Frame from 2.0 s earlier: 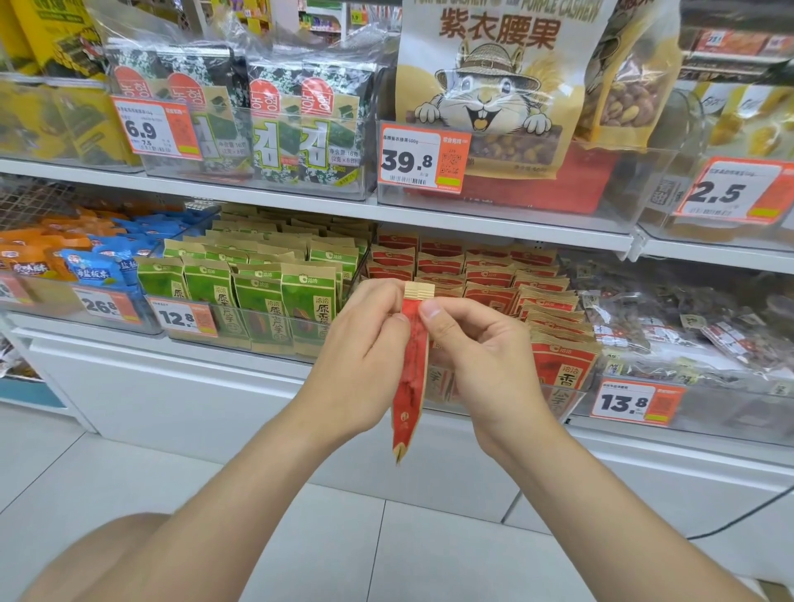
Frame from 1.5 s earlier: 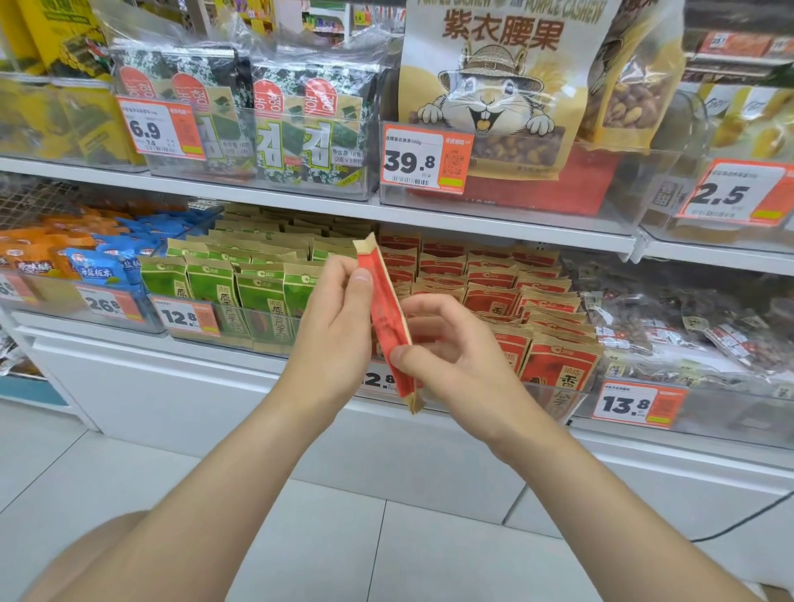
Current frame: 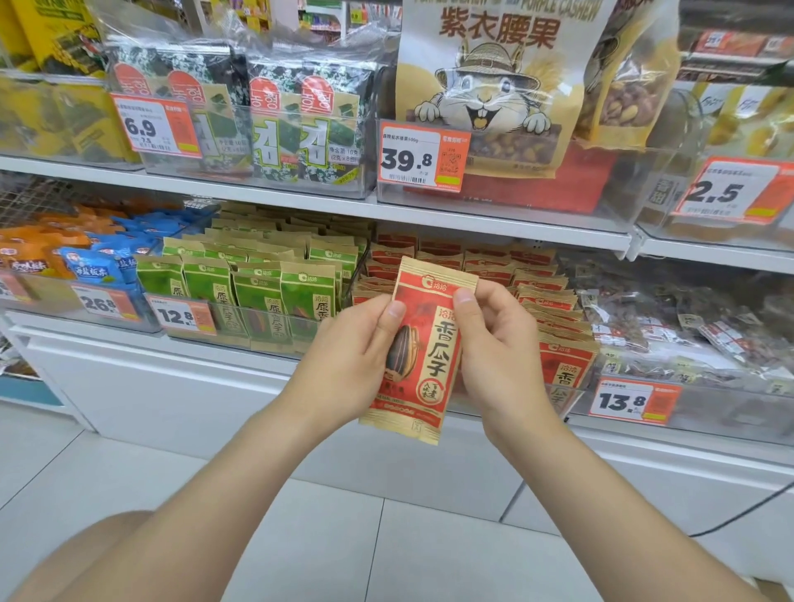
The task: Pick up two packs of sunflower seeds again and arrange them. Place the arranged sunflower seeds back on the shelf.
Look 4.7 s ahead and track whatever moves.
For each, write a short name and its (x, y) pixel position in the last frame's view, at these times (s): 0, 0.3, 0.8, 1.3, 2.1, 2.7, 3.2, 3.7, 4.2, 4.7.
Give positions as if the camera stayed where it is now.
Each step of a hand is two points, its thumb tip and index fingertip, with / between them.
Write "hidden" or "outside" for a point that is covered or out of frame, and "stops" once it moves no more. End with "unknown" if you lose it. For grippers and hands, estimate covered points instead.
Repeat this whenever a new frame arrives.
red sunflower seed pack: (419, 350) (413, 344) (460, 268) (378, 304) (376, 317) hidden hidden hidden hidden hidden
red sunflower seed pack: hidden hidden hidden hidden hidden hidden (382, 305) (380, 305) (389, 254) (418, 313)
left hand: (402, 299)/(405, 342) (391, 283)/(381, 343) (347, 322)/(358, 288) (346, 319)/(358, 320) (350, 317)/(357, 314) (368, 334)/(383, 307) (357, 328)/(371, 328) (361, 330)/(384, 305) (358, 329)/(377, 308) (352, 282)/(369, 289)
right hand: (462, 290)/(447, 293) (448, 297)/(448, 296) (470, 282)/(517, 261) (404, 297)/(392, 281) (398, 296)/(382, 288) (402, 306)/(410, 285) (446, 309)/(429, 268) (397, 299)/(396, 293) (429, 233)/(430, 229) (464, 262)/(463, 251)

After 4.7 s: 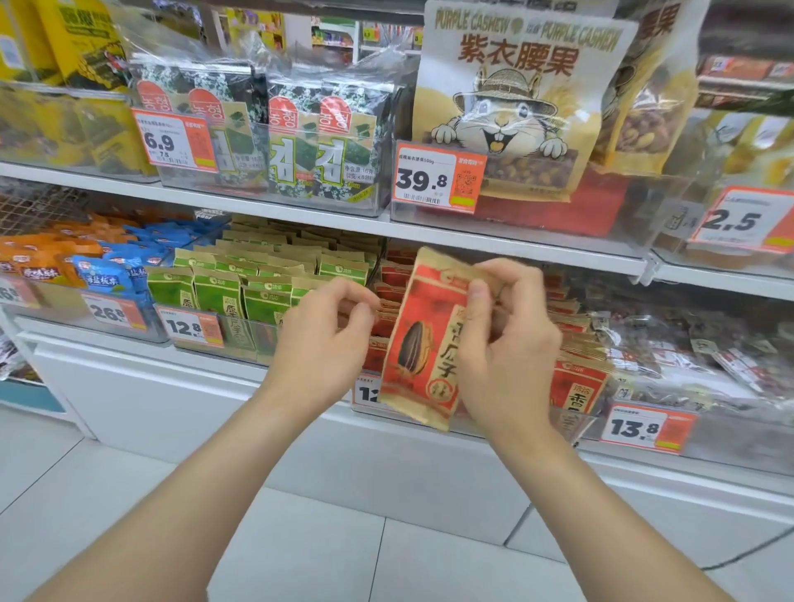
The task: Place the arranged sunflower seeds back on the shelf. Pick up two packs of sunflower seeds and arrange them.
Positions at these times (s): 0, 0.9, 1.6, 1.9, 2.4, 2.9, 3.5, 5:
red sunflower seed pack: (434, 338) (364, 392) (410, 404) (393, 398) (455, 332) (442, 334) (437, 344) (415, 419)
left hand: (365, 302)/(382, 309) (372, 324)/(370, 318) (399, 325)/(413, 354) (380, 319)/(399, 349) (440, 328)/(434, 376) (411, 322)/(414, 366) (436, 344)/(412, 400) (437, 346)/(414, 326)
right hand: (480, 286)/(480, 275) (407, 327)/(375, 347) (429, 330)/(405, 332) (403, 367)/(398, 347) (445, 317)/(448, 361) (441, 357)/(433, 373) (405, 373)/(466, 333) (416, 409)/(408, 416)

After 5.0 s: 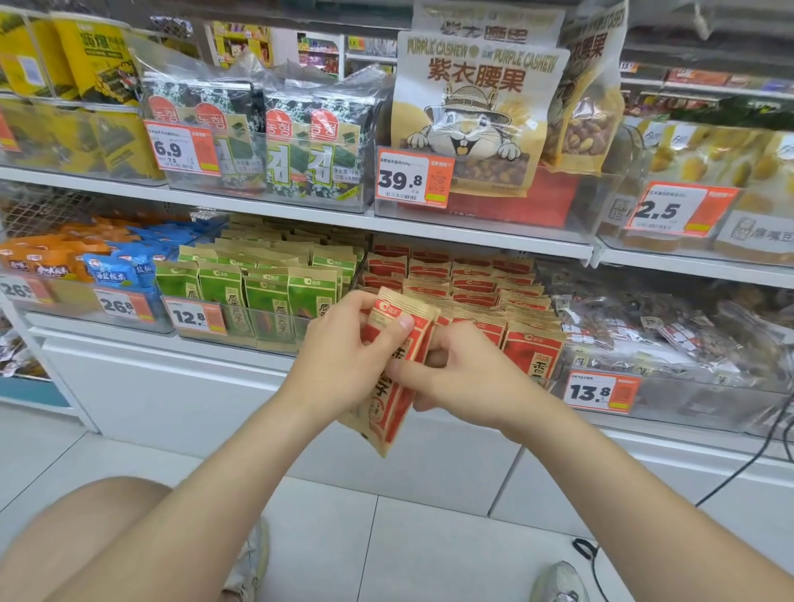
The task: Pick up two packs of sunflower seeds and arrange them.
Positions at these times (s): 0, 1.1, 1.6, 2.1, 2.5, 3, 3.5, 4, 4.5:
red sunflower seed pack: (392, 370) (393, 393) (397, 382) (392, 375) (393, 371) (400, 310) (410, 301) (409, 307) (422, 348)
left hand: (410, 315)/(393, 302) (381, 336)/(369, 342) (390, 315)/(387, 341) (406, 326)/(388, 345) (401, 321)/(403, 338) (398, 296)/(391, 340) (392, 316)/(392, 351) (408, 304)/(397, 304) (395, 306)/(404, 365)
right hand: (393, 365)/(387, 372) (403, 367)/(386, 356) (413, 355)/(398, 328) (420, 321)/(400, 338) (413, 317)/(404, 328) (397, 338)/(412, 340) (413, 315)/(409, 343) (371, 359)/(427, 316) (417, 332)/(462, 288)

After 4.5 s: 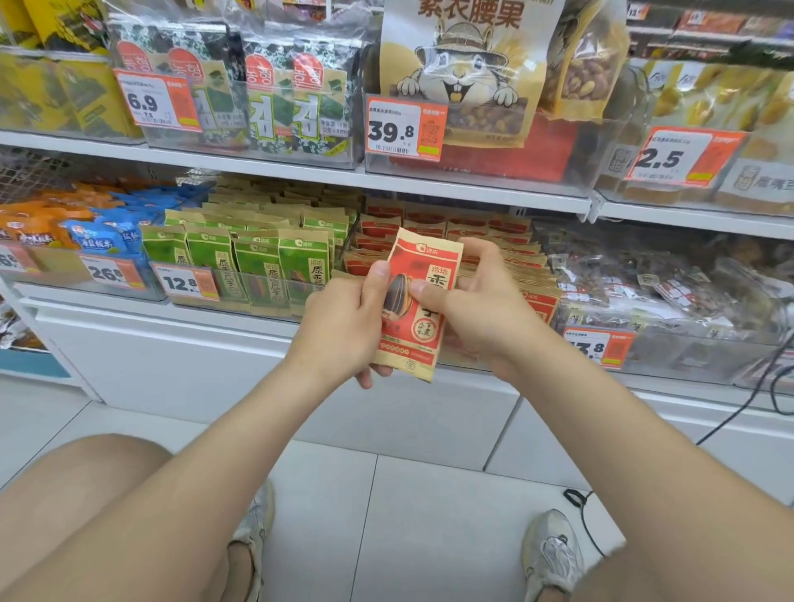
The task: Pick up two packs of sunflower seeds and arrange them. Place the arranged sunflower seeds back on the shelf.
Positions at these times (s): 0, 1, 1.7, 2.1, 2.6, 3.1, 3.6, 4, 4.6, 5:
red sunflower seed pack: (416, 304) (406, 214) (365, 258) (364, 269) hidden hidden hidden hidden hidden hidden
red sunflower seed pack: hidden hidden hidden hidden hidden (370, 257) (368, 250) (370, 253) (371, 227) (419, 196)
left hand: (386, 260)/(397, 321) (348, 290)/(338, 293) (327, 282)/(347, 280) (353, 273)/(354, 266) (354, 279)/(346, 266) (362, 294)/(360, 281) (349, 290)/(363, 284) (353, 286)/(368, 274) (353, 289)/(365, 276) (349, 256)/(363, 240)
right hand: (410, 288)/(456, 243) (422, 203)/(430, 185) (371, 251)/(362, 241) (366, 259)/(361, 260) (400, 263)/(363, 264) (385, 243)/(385, 243) (404, 228)/(390, 229) (402, 243)/(397, 240) (396, 199)/(397, 206) (447, 175)/(452, 171)

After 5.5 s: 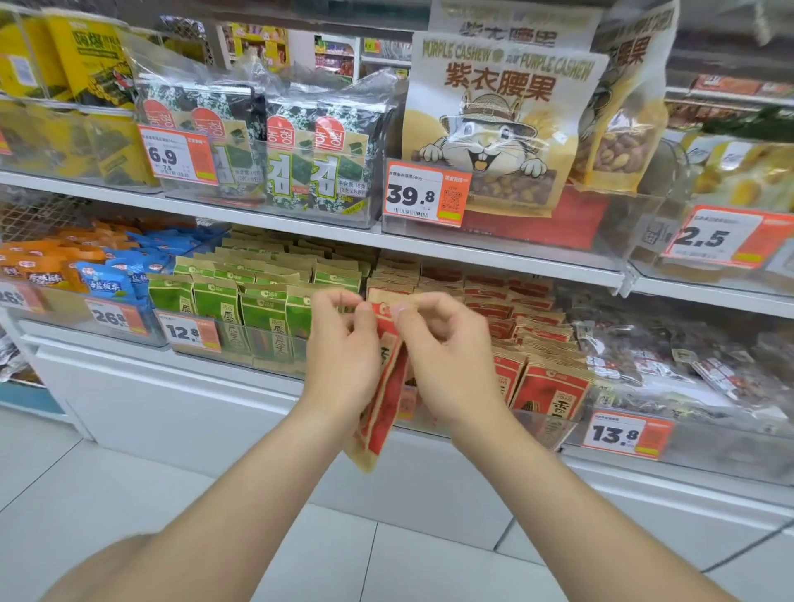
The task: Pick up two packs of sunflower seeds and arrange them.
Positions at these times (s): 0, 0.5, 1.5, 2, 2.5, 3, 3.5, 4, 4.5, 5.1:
red sunflower seed pack: (382, 379) (381, 384) (366, 372) (397, 324) (403, 323) (411, 327) (394, 341) (383, 375) (386, 403) (389, 437)
left hand: (365, 299)/(364, 298) (390, 310)/(393, 330) (354, 296)/(369, 322) (386, 328)/(381, 368) (384, 324)/(382, 367) (390, 335)/(383, 366) (378, 310)/(379, 336) (354, 329)/(387, 332) (398, 351)/(381, 328) (407, 372)/(387, 385)
right hand: (402, 309)/(397, 311) (402, 322)/(389, 324) (361, 378)/(383, 370) (399, 336)/(411, 355) (406, 334)/(389, 374) (407, 352)/(421, 397) (370, 384)/(386, 419) (387, 363)/(404, 390) (410, 360)/(398, 372) (417, 371)/(423, 395)

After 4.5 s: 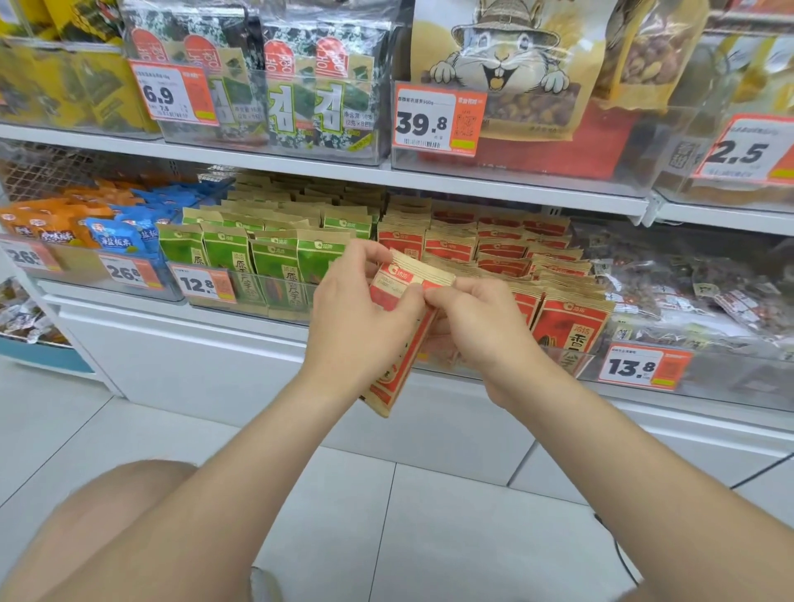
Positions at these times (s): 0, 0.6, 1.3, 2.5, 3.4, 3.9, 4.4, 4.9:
red sunflower seed pack: (403, 335) (408, 366) (405, 345) (394, 316) (407, 238) (403, 238) (395, 296) (392, 333)
left hand: (414, 283)/(395, 260) (424, 302)/(404, 317) (387, 276)/(392, 297) (377, 245)/(384, 273) (407, 248)/(405, 298) (399, 257)/(387, 280) (363, 256)/(387, 269) (371, 262)/(399, 282)
right hand: (426, 293)/(414, 305) (434, 303)/(441, 325) (429, 289)/(414, 306) (403, 304)/(406, 318) (420, 281)/(413, 299) (412, 294)/(427, 314) (430, 268)/(420, 273) (408, 312)/(404, 293)

